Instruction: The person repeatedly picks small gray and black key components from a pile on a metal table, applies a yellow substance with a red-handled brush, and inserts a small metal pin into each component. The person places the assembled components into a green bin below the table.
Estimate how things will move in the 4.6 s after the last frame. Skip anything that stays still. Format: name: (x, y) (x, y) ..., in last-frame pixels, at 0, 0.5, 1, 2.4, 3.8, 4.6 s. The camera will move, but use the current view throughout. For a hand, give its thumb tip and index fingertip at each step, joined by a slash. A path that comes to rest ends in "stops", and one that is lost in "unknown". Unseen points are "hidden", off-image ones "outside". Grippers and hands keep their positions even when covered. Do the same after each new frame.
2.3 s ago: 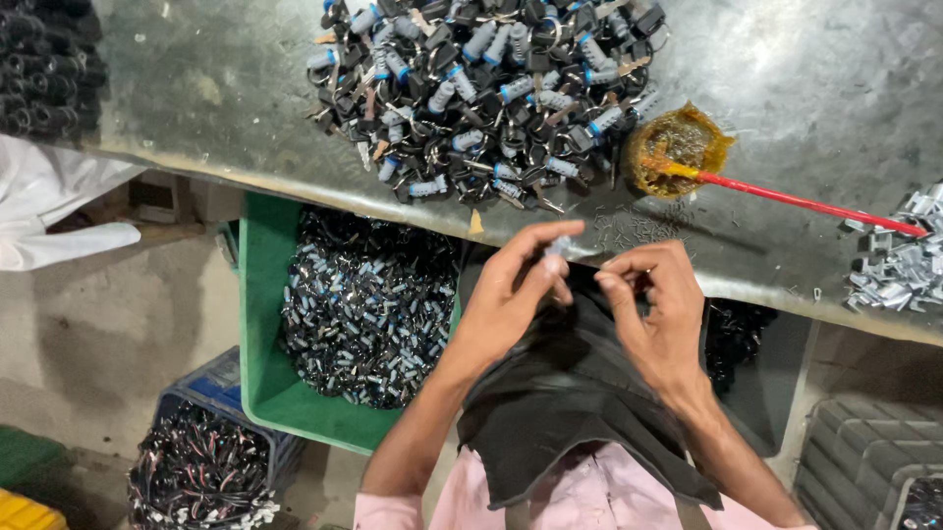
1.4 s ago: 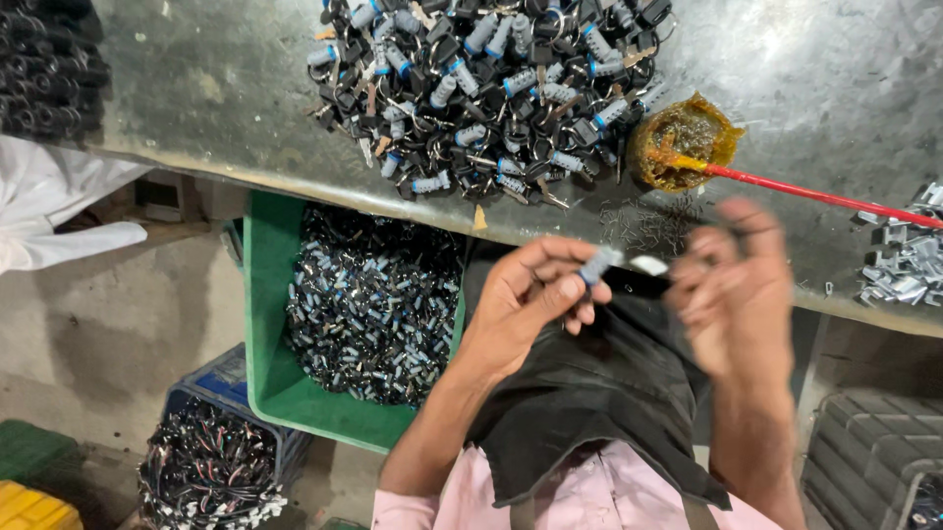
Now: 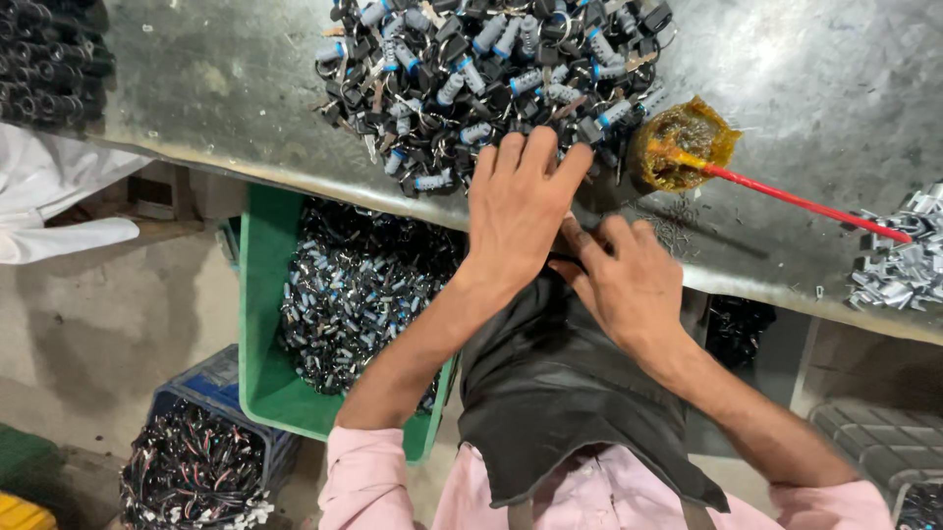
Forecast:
red-handled brush: (784, 196) (784, 196) (784, 196) (784, 196) (784, 196) (809, 222)
gray lock cylinder with black key: (519, 144) (465, 124) (586, 265) hidden hidden hidden
gray lock cylinder with black key: hidden hidden hidden hidden (571, 289) (607, 201)
left hand: (559, 182)/(575, 161) (478, 116)/(478, 99) (573, 274)/(590, 259) (472, 318)/(460, 309) (545, 279)/(573, 282) (589, 205)/(605, 195)
right hand: (564, 270)/(568, 223) (615, 257)/(626, 253) (603, 277)/(616, 268) (671, 277)/(670, 253) (586, 297)/(598, 289) (821, 228)/(827, 228)

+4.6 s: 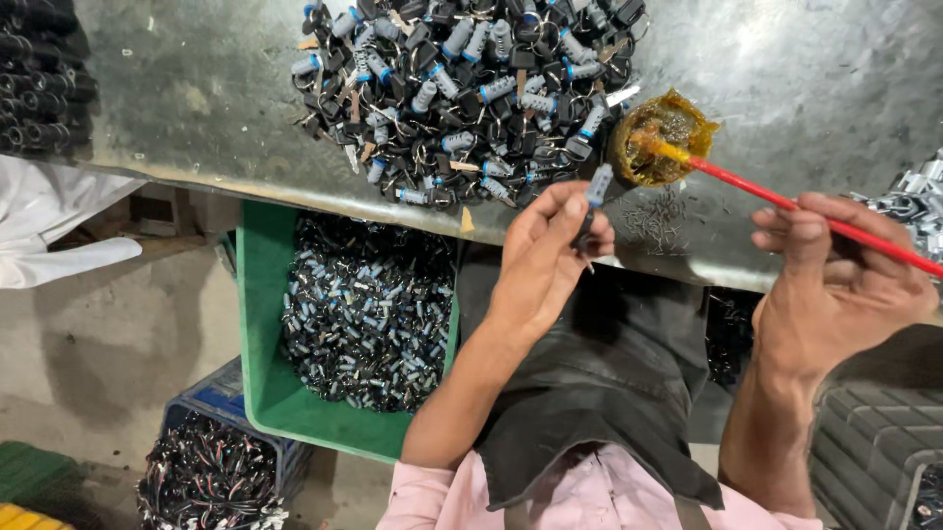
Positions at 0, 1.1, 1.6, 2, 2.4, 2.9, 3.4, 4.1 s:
red-handled brush: (796, 209) (758, 198) (758, 198) (758, 198) (758, 198) (758, 198) (758, 198) (797, 209)
gray lock cylinder with black key: hidden hidden (480, 205) (531, 266) (553, 230) (568, 265) (568, 257) (611, 219)
left hand: (576, 202)/(592, 191) (603, 148)/(576, 135) (517, 209)/(507, 198) (579, 278)/(580, 273) (566, 229)/(552, 224) (559, 275)/(573, 261) (558, 274)/(568, 251) (587, 221)/(604, 214)
right hand: (811, 213)/(818, 212) (581, 241)/(587, 222) (573, 270)/(573, 257) (593, 278)/(606, 270) (588, 250)/(600, 244) (584, 278)/(595, 271) (735, 231)/(746, 193) (830, 212)/(828, 211)

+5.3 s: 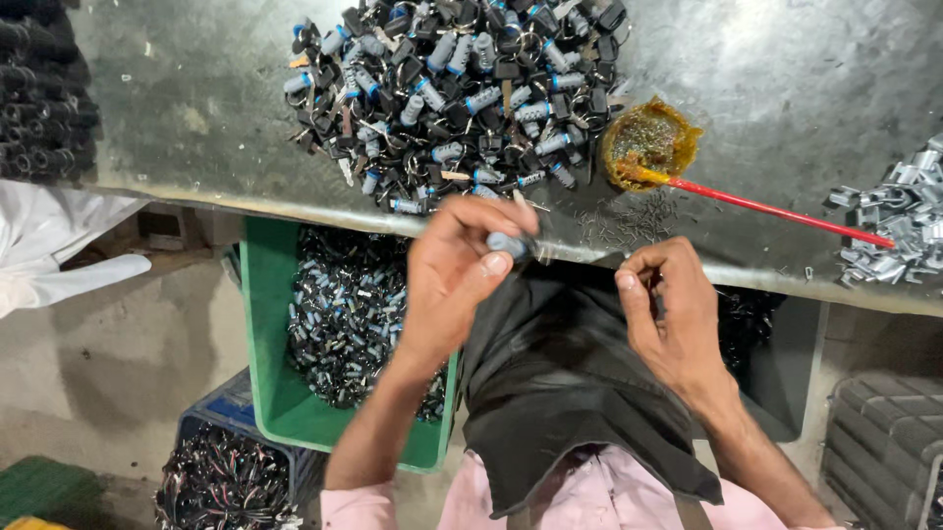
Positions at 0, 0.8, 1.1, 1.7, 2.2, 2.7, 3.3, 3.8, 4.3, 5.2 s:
red-handled brush: (759, 206) (759, 206) (759, 206) (759, 206) (783, 228) (770, 187) (770, 187) (770, 187) (770, 187) (806, 184)
gray lock cylinder with black key: (508, 246) (575, 280) (579, 281) (583, 285) (589, 207) hidden hidden hidden hidden hidden
gray lock cylinder with black key: hidden (563, 174) (563, 174) (563, 174) (563, 174) (563, 174) (563, 227) (564, 273) (574, 283) (581, 226)
left hand: (511, 256)/(508, 234) (561, 285)/(579, 271) (564, 286)/(584, 271) (566, 300)/(585, 269) (567, 211)/(587, 203) (459, 350)/(446, 336) (529, 183)/(541, 166) (553, 279)/(564, 260) (557, 284)/(579, 271) (556, 228)/(582, 218)
right hand: (623, 275)/(634, 271) (590, 293)/(600, 281) (594, 294)/(602, 282) (690, 264)/(713, 211) (810, 228)/(805, 233) (607, 273)/(604, 245) (562, 269)/(562, 233) (580, 290)/(592, 279) (582, 291)/(604, 279) (772, 186)/(751, 187)

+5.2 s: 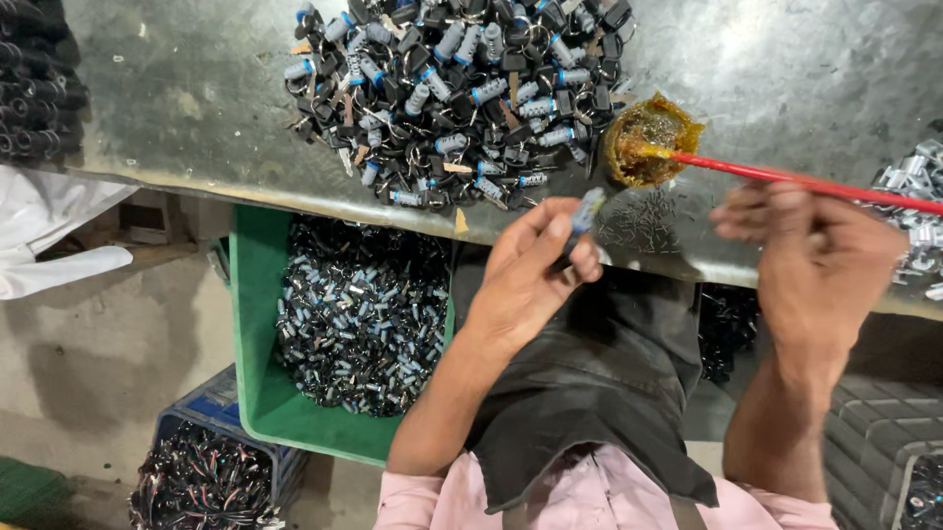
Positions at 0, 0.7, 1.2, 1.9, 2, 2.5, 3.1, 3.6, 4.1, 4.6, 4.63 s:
red-handled brush: (803, 183) (759, 191) stops
gray lock cylinder with black key: hidden hidden (456, 174) (487, 197) (483, 203) (536, 264) (569, 302) (552, 343) (594, 309) (553, 279) (548, 278)
left hand: (556, 223)/(582, 214) (535, 188)/(541, 166) (469, 170)/(449, 156) (463, 172)/(489, 160) (478, 190)/(502, 181) (534, 264)/(548, 249) (532, 198)/(540, 188) (763, 117)/(756, 99) outside (562, 277)/(586, 240) (555, 276)/(581, 242)
right hand: (769, 186)/(747, 187) (562, 262)/(565, 221) (557, 268)/(554, 227) (511, 251)/(518, 244) (512, 240)/(513, 234) (560, 297)/(557, 288) (601, 327)/(604, 318) (582, 355)/(584, 346) (621, 327)/(626, 321) (589, 316)/(602, 312) (593, 314)/(605, 310)

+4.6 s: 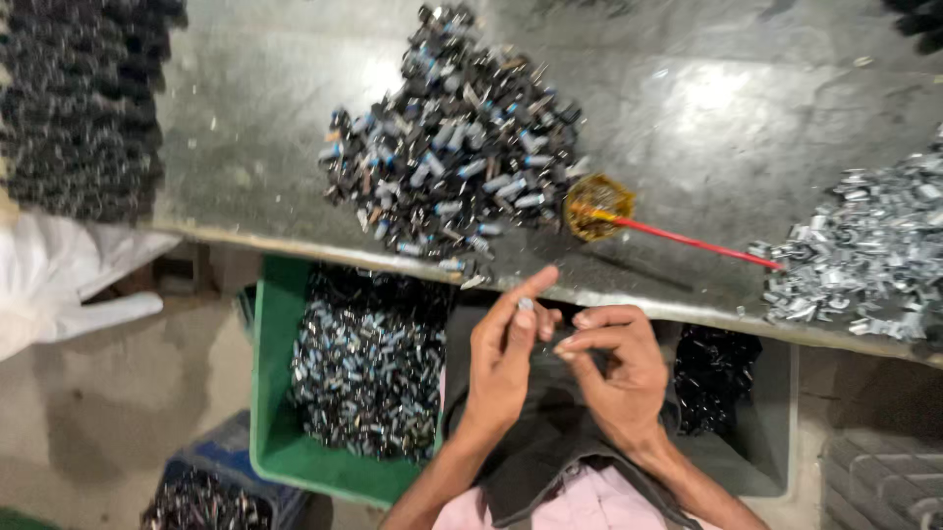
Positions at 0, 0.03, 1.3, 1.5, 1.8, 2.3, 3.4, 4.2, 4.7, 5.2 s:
red-handled brush: (684, 241) (684, 241) (719, 243) (706, 242) (657, 221) stops
gray lock cylinder with black key: (530, 314) (527, 312) (560, 239) (566, 248) (508, 306) hidden hidden hidden hidden hidden
gray lock cylinder with black key: hidden hidden (457, 264) (457, 264) (457, 264) (460, 265) (532, 290) (512, 308) (537, 315) (548, 323)
left hand: (536, 310)/(557, 281) (530, 310)/(553, 282) (545, 246)/(558, 238) (546, 255)/(563, 249) (496, 300)/(529, 284) (458, 275)/(453, 259) (547, 287)/(540, 293) (504, 300)/(536, 301) (531, 327)/(544, 310) (540, 328)/(561, 316)
right hand: (564, 347)/(573, 343) (567, 345)/(576, 341) (732, 248)/(733, 246) (731, 247)/(733, 249) (682, 245)/(663, 252) (557, 299)/(556, 268) (558, 303)/(565, 294) (549, 323)/(562, 315) (552, 328)/(561, 317) (563, 336)/(582, 310)

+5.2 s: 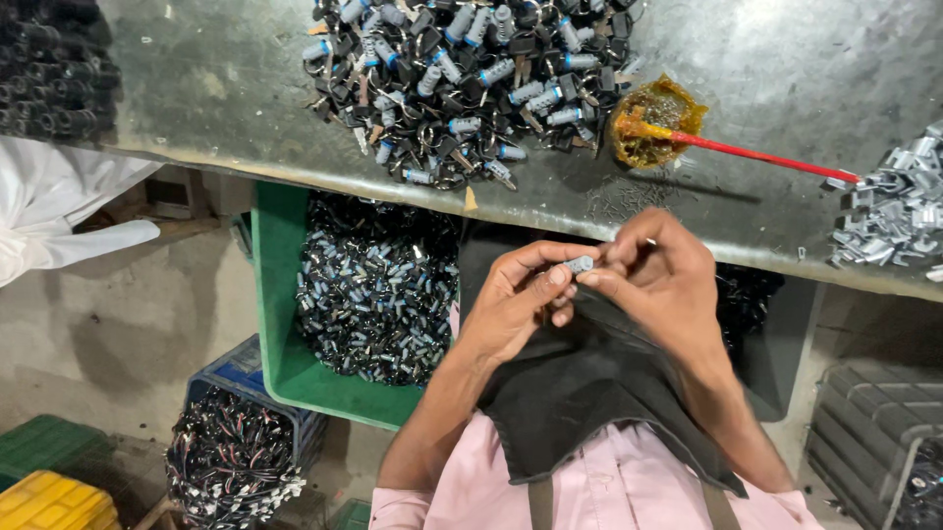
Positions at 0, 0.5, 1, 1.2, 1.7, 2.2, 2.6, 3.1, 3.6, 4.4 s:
red-handled brush: (748, 153) (809, 186) (807, 163) (777, 158) (777, 158) (777, 158) (777, 158) (801, 164) (766, 178) (766, 178)
gray lock cylinder with black key: (576, 266) (593, 176) (595, 196) (497, 279) hidden hidden hidden hidden hidden hidden
gray lock cylinder with black key: (498, 171) (498, 171) (498, 171) (498, 171) (529, 210) (558, 246) (580, 252) (587, 178) (525, 294) hidden
left hand: (565, 270)/(589, 256) (572, 180)/(588, 171) (569, 196)/(592, 192) (491, 274)/(523, 263) (520, 147)/(525, 134) (552, 248)/(563, 227) (568, 261)/(582, 248) (571, 177)/(586, 169) (540, 271)/(541, 263) (452, 179)/(473, 168)
right hand: (590, 279)/(615, 252) (813, 188)/(809, 184) (817, 167)/(798, 167) (641, 246)/(637, 223) (542, 237)/(538, 193) (593, 260)/(605, 255) (592, 265)/(605, 255) (777, 159)/(782, 148) (719, 196)/(700, 188) (564, 245)/(560, 204)

